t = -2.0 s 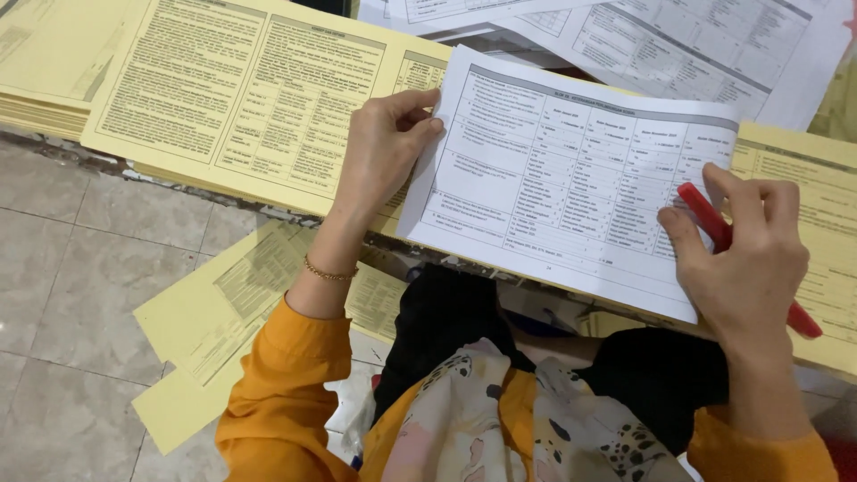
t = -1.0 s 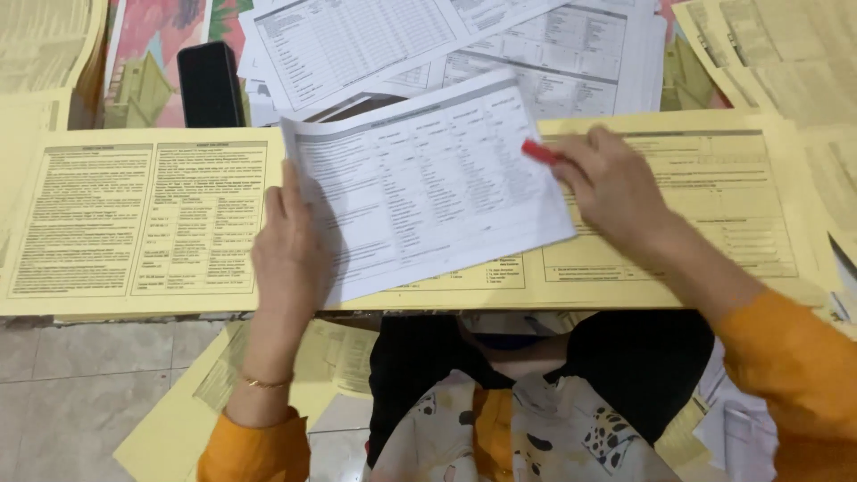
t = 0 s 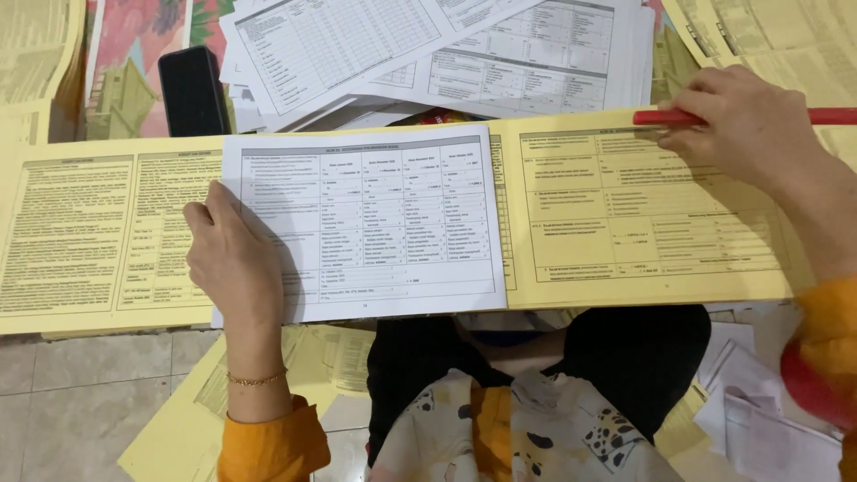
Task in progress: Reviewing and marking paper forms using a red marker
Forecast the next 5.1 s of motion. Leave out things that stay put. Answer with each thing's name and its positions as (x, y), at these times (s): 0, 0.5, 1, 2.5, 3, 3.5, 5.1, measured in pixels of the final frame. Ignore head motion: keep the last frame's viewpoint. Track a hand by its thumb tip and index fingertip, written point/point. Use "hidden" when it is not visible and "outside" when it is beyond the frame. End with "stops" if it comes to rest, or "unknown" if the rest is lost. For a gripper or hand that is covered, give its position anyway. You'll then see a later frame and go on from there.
red marker: (750, 118) (751, 94) hidden outside hidden hidden hidden
white printed form: (362, 224) (359, 220) (378, 214) hidden hidden hidden hidden
white printed form: (402, 33) (402, 33) (402, 33) (402, 33) (420, 14) (424, 9) (534, 252)
long yellow form: (402, 221) (402, 221) (433, 200) outside outside stops
left hand: (223, 209)/(217, 191) (222, 212)/(217, 197) (239, 218)/(224, 179) (357, 40)/(392, 22) (444, 72)/(434, 43) (419, 37)/(423, 35) (235, 265)/(241, 235)
right hand: (660, 138)/(678, 117) (694, 121)/(734, 105) unknown

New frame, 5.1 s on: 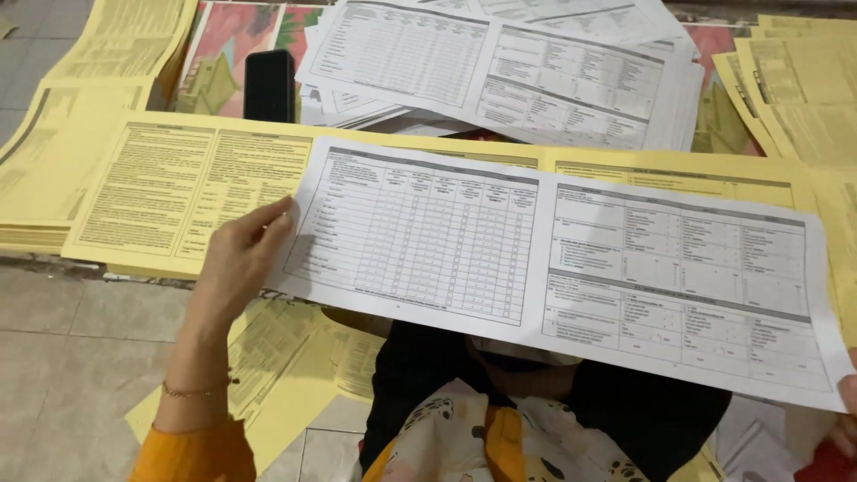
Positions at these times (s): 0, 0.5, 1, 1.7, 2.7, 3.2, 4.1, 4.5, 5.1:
red marker: hidden hidden (472, 320) (659, 290) (758, 181) (771, 176) outside (771, 263) (558, 259)
white printed form: (549, 261) (599, 254) (537, 248) (504, 237) (417, 217) (401, 220) (410, 224) (419, 222) hidden
long yellow form: (388, 201) (388, 201) (388, 201) (388, 201) (433, 228) (431, 229) (503, 240) (483, 235) (408, 220)
left hand: (278, 224)/(288, 200) (353, 240)/(348, 207) (410, 245)/(402, 213) (379, 233)/(372, 200) (289, 231)/(289, 188) (276, 226)/(276, 187) (288, 219)/(290, 186) (295, 215)/(294, 184) (283, 188)/(304, 174)

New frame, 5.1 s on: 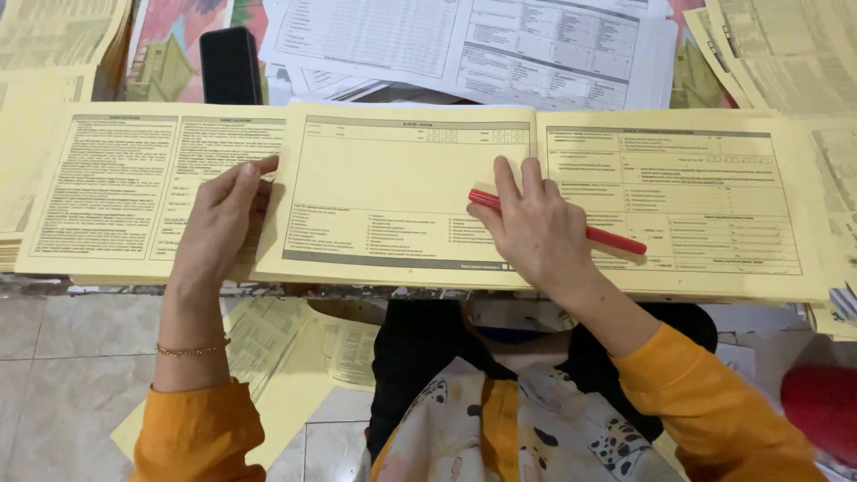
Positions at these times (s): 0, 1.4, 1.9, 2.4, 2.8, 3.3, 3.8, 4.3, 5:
red marker: (557, 222) hidden hidden (849, 252) (784, 231) (749, 243) (762, 155) (791, 369) (752, 316)
white printed form: (462, 47) (462, 47) (466, 44) (464, 39) (464, 39) (456, 47) (437, 120) (532, 227) (597, 229)
long yellow form: (408, 194) outside stops
left hand: (268, 173)/(287, 156) (435, 96)/(462, 69) (443, 89)/(458, 69) (407, 97)/(414, 47) (343, 88)/(363, 42) (363, 21)/(386, 16) (401, 106)/(415, 118) (230, 288)/(263, 260) (336, 225)/(332, 199)

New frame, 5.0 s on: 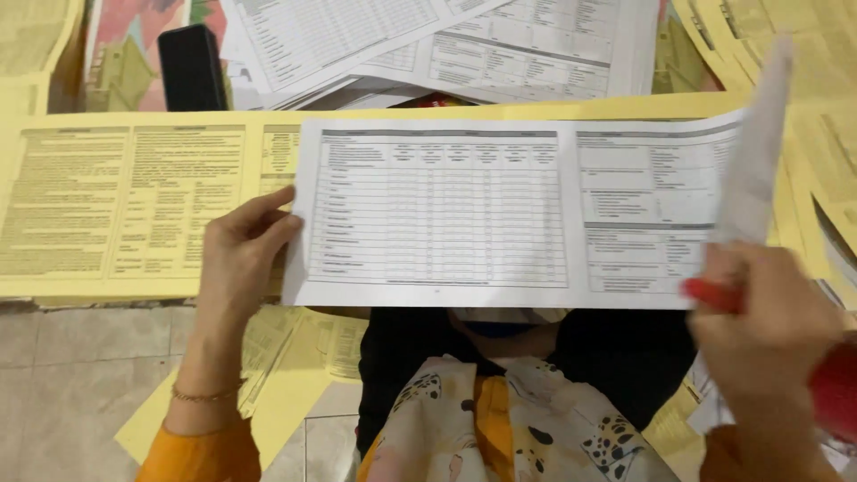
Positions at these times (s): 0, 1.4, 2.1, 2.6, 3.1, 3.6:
red marker: (723, 297) (687, 200) (642, 229) (644, 220) (599, 245) (685, 130)
white printed form: (562, 214) (543, 127) (479, 194) (494, 181) (501, 163) (459, 190)
left hand: (297, 220)/(295, 193) (339, 183)/(346, 162) (339, 192)/(339, 166) (354, 185)/(360, 163) (347, 184)/(347, 154) (330, 196)/(315, 163)
right hand: (724, 248)/(727, 270) (624, 215)/(657, 187) (594, 211)/(601, 169) (594, 198)/(607, 166) (624, 263)/(608, 229) (649, 107)/(646, 102)

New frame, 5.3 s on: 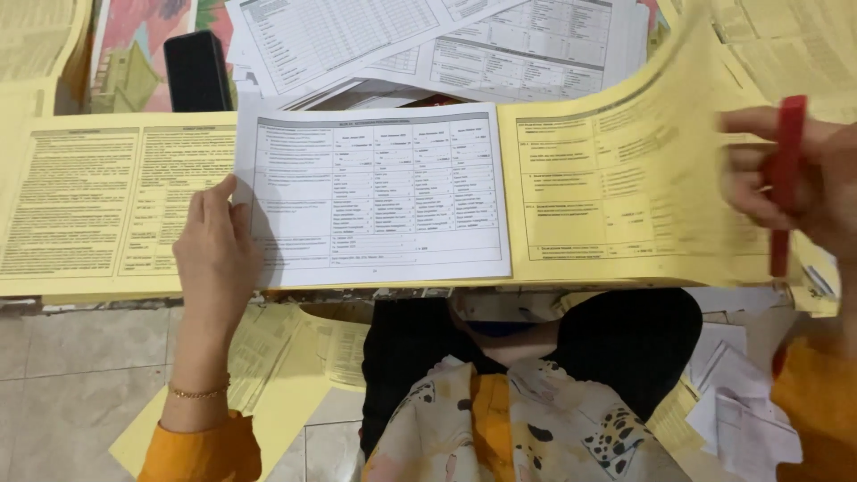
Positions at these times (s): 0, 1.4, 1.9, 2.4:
white printed form: (388, 33) (388, 33) outside outside
long yellow form: (388, 198) hidden outside outside
left hand: (236, 206)/(229, 183) (490, 182)/(553, 164) (420, 51)/(410, 37) (412, 7)/(423, 21)

